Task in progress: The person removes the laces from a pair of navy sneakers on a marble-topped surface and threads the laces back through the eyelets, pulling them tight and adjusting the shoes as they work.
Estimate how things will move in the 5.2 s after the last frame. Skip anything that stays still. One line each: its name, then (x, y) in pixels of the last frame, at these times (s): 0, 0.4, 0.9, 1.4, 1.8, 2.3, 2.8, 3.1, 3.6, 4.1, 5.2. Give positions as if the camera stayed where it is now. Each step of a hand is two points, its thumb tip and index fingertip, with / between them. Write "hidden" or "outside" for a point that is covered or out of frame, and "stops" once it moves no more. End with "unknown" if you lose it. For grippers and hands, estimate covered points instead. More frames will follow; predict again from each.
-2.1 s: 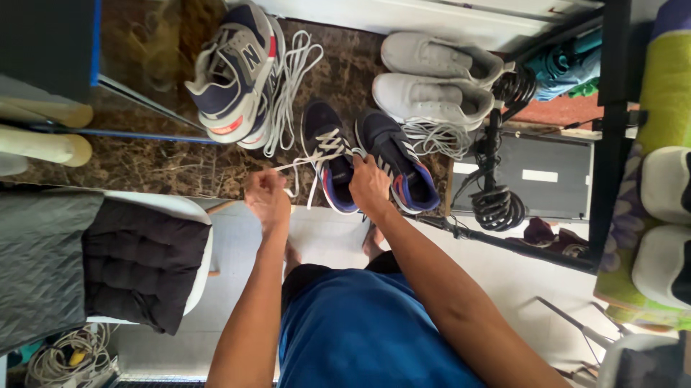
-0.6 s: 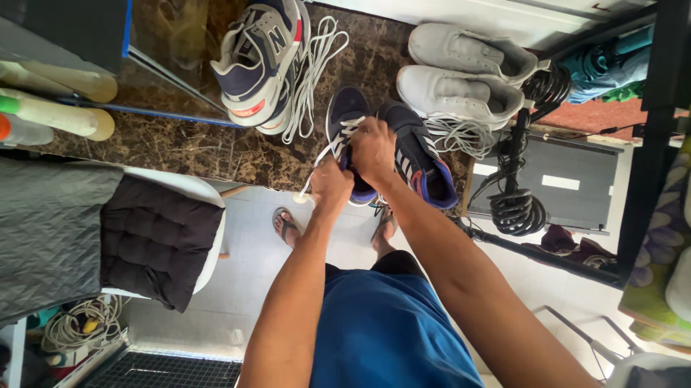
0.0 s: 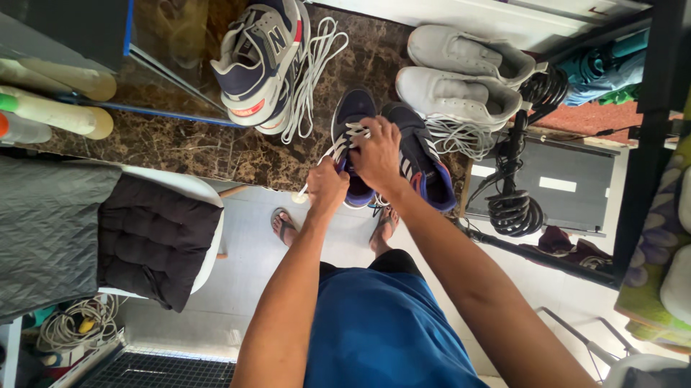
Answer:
navy sneaker with purple lining: (352, 138) (352, 146) (352, 141) (358, 147) (353, 142) (356, 144) (357, 146) (353, 149) (346, 157) (344, 156) (351, 158)
white shoelace: (345, 137) (365, 135) (349, 134) (372, 136) (351, 134) (365, 130) (377, 132) (367, 134) (347, 148) (333, 151) (353, 146)
left hand: (343, 172)/(335, 167) (338, 172)/(331, 168) (344, 171)/(336, 166) (344, 171)/(338, 166) (345, 172)/(338, 167) (355, 169)/(342, 151) (354, 153)/(356, 134) (354, 144)/(347, 143) (340, 156)/(336, 159) (299, 156)/(300, 159) (342, 153)/(341, 147)
right hand: (357, 150)/(355, 140) (423, 113)/(429, 115) (354, 150)/(354, 144) (425, 118)/(424, 121) (358, 153)/(357, 141) (383, 149)/(399, 129) (368, 173)/(375, 154) (377, 177)/(377, 156) (374, 173)/(372, 165) (372, 173)/(373, 164) (373, 176)/(372, 173)

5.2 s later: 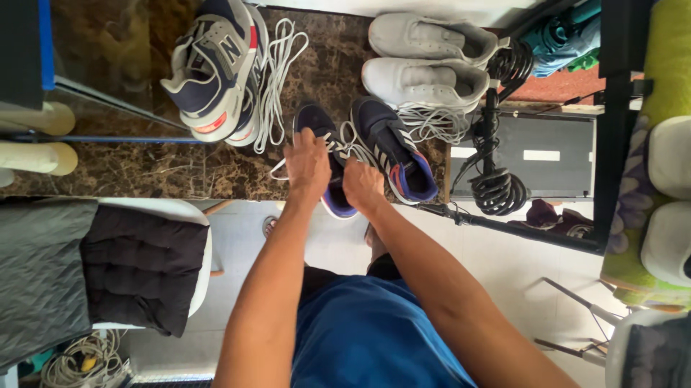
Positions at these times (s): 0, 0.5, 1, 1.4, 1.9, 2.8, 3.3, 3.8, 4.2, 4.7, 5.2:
white shoelace: (329, 145) (311, 153) (328, 144) (326, 141) (325, 145) (323, 143) (337, 139) (320, 147) (340, 134) (336, 136) (343, 138)
left hand: (319, 155)/(317, 148) (223, 196)/(215, 197) (320, 156)/(320, 149) (328, 160)/(327, 153) (324, 158)/(321, 150) (336, 183)/(309, 168) (322, 179)/(314, 172) stops
right hand: (353, 173)/(353, 170) (354, 170)/(354, 168) (349, 171)/(352, 163) (347, 169)/(351, 161) (349, 171)/(349, 165) (335, 161)/(332, 144) (362, 124)/(362, 117) (335, 153)/(331, 146) (381, 112)/(385, 98) (368, 112)/(371, 114) (379, 124)/(381, 107)

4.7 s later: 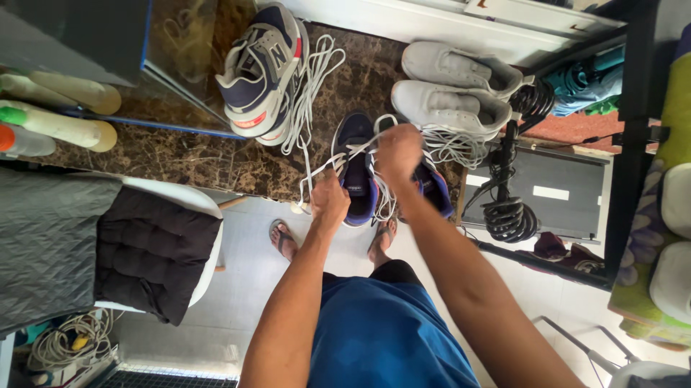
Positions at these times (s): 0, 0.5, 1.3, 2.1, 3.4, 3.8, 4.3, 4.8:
left hand: (341, 187)/(333, 177) (342, 186)/(336, 179) (349, 186)/(336, 179) (345, 148)/(345, 147) (349, 170)/(344, 151) (344, 159)/(344, 155) (348, 163)/(342, 143) (354, 161)/(355, 155)
right hand: (393, 130)/(395, 132) (403, 142)/(406, 126) (383, 155)/(396, 138) (372, 188)/(371, 162) (374, 187)/(370, 163) (374, 183)/(370, 160) stops

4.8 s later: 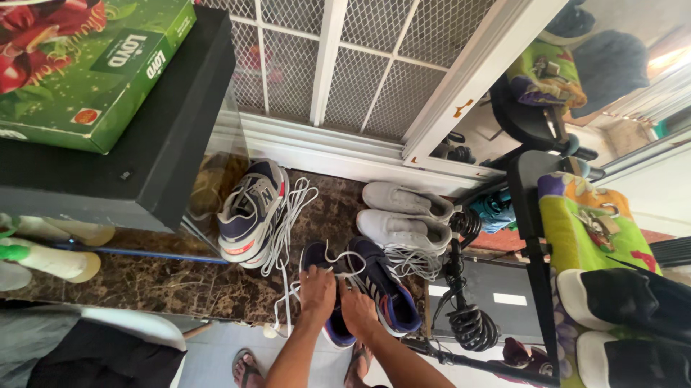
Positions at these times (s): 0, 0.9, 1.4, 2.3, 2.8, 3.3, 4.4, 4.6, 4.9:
white shoelace: (335, 265) (328, 272) (293, 288) (313, 278) (317, 276) (308, 280) (311, 281) (322, 273) (327, 271)
left hand: (326, 282)/(327, 276) (322, 288)/(321, 280) (239, 302)/(235, 303) (315, 296)/(310, 281) (304, 286)/(303, 281) (329, 307)/(312, 294) (320, 307)/(317, 294) (316, 306)/(312, 297) (316, 306)/(312, 300)
right hand: (347, 299)/(343, 276) (345, 305)/(341, 283) (345, 303)/(340, 281) (330, 291)/(335, 285) (344, 277)/(344, 280) (341, 281)/(342, 271) (329, 280)/(327, 273) (362, 247)/(367, 245) (355, 258)/(353, 248)

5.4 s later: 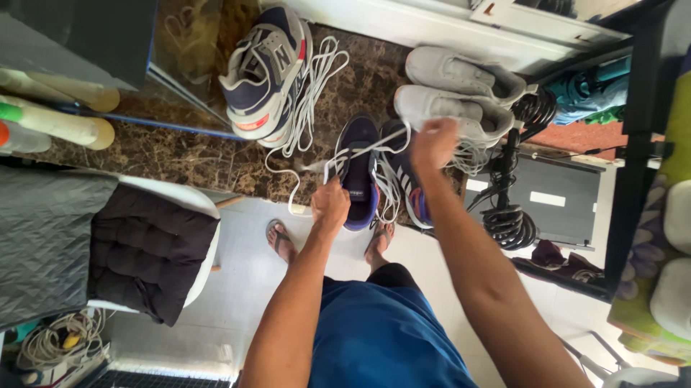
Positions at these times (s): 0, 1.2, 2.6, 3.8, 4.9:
navy sneaker with purple lining: (357, 171) (354, 170) (358, 172) (351, 173) (355, 191)
white shoelace: (360, 150) (378, 142) (385, 145) (373, 147) (428, 91)
left hand: (341, 187)/(338, 183) (345, 187)/(337, 184) (355, 147)/(356, 144) (355, 152)/(350, 146) (443, 102)/(457, 77)
right hand: (430, 117)/(434, 120) (431, 127)/(451, 113) (363, 205)/(352, 186) (355, 198)/(350, 190) (354, 164)/(375, 150)

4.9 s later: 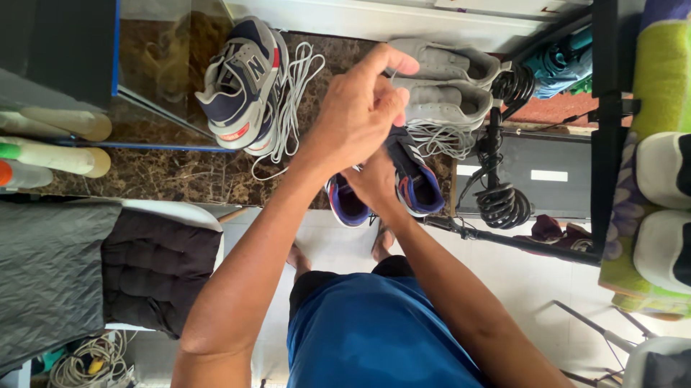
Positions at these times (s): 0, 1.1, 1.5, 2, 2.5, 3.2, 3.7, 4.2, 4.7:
navy sneaker with purple lining: (344, 189) (342, 174) (345, 173) (344, 177) (342, 176) (343, 176) (349, 179) (347, 179) (331, 165)
white shoelace: (391, 81) (356, 115) (428, 122) (341, 159) (346, 156) (377, 150) (386, 157) (384, 160) (355, 156)
left hand: (403, 90)/(413, 63) (329, 193)/(316, 165) (330, 193)/(318, 166) (332, 200)/(323, 179) (324, 192)/(318, 191) (325, 179)/(322, 185) (325, 180)/(322, 184) (324, 178)/(320, 182) (331, 168)/(318, 164)
right hand: (340, 162)/(359, 147) (411, 40)/(398, 38) (625, 24)/(612, 40) (351, 146)/(356, 132) (355, 145)/(356, 145) (341, 161)/(343, 159) (347, 171)/(345, 172) (346, 179)/(343, 178) (351, 195)/(346, 194)

